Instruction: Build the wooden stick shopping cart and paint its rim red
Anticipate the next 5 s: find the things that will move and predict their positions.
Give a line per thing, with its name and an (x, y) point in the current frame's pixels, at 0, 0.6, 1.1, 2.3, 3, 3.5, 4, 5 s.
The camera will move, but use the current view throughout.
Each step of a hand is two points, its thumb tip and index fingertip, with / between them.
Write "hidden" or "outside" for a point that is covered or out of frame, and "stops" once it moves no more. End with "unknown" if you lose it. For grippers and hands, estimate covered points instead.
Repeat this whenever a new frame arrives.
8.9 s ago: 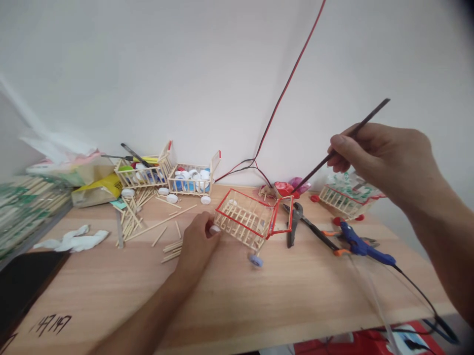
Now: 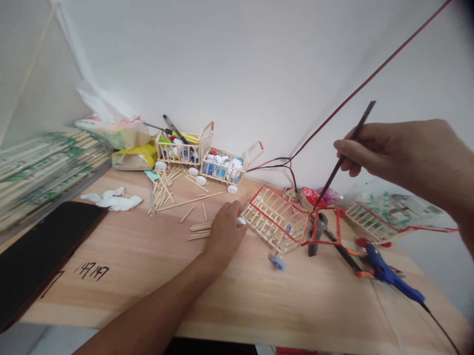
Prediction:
thin dark paintbrush: (344, 158) (332, 163) (336, 159) (354, 157) (343, 160) (349, 158) (337, 165) (328, 166)
right hand: (340, 150)/(349, 164) (328, 153)/(338, 167) (333, 149)/(343, 164) (352, 152)/(351, 164) (341, 153)/(342, 165) (351, 153)/(347, 163) (336, 155)/(338, 167) (324, 160)/(330, 169)

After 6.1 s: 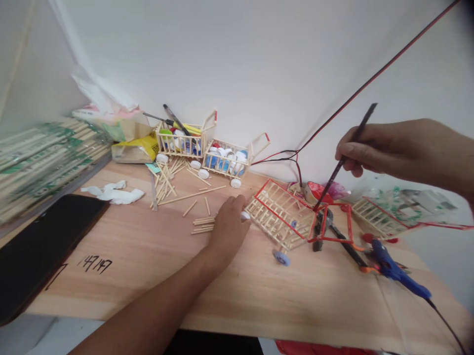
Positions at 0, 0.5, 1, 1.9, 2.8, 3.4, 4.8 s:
thin dark paintbrush: (345, 158) (348, 155) (342, 152) (331, 148) (307, 134) (311, 136) (323, 138)
right hand: (339, 153)/(344, 163) (347, 148)/(349, 157) unknown

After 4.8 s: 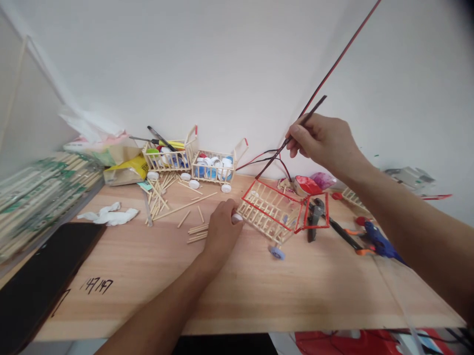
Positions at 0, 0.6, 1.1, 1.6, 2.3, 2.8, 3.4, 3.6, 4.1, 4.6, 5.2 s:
thin dark paintbrush: (290, 138) (291, 141) (294, 151) (289, 160) (292, 161) (300, 159) (457, 158) (412, 179) (360, 190) (343, 185) (344, 180)
right hand: (289, 129)/(289, 142) (292, 129)/(293, 144) (291, 150)/(287, 160) (287, 159)/(285, 168) (291, 160)/(287, 171) (296, 159)/(291, 169) (472, 152)/(443, 157) (424, 180)/(411, 178) (366, 188)/(353, 187) (340, 181)/(337, 180) unknown

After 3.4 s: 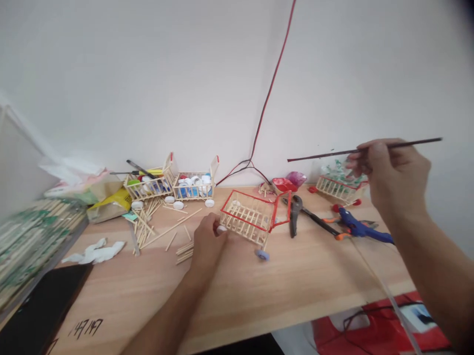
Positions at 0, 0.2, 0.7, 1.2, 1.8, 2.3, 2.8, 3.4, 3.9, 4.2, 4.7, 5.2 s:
thin dark paintbrush: (363, 150) (349, 169) (322, 183) (312, 181) (311, 176) (310, 172) stops
wooden stick cart with red rim and blue wheels: (250, 219) (250, 218) (248, 215) (247, 215) (247, 214) (246, 214) (247, 214) (247, 207) (244, 196) (244, 194) (247, 189) (246, 189)
left hand: (223, 233)/(222, 228) (223, 233)/(222, 227) (226, 230)/(223, 225) (228, 228)/(223, 225) (228, 228)/(223, 225) (226, 229)/(222, 224) (226, 229)/(222, 222) (227, 216)/(223, 209) (228, 209)/(224, 205) (228, 208)/(224, 206) (236, 208)/(231, 203) (232, 207)/(229, 203)
right hand: (370, 145)/(357, 150) (357, 168)/(350, 168) (327, 181)/(318, 182) (309, 177)/(308, 177) unknown

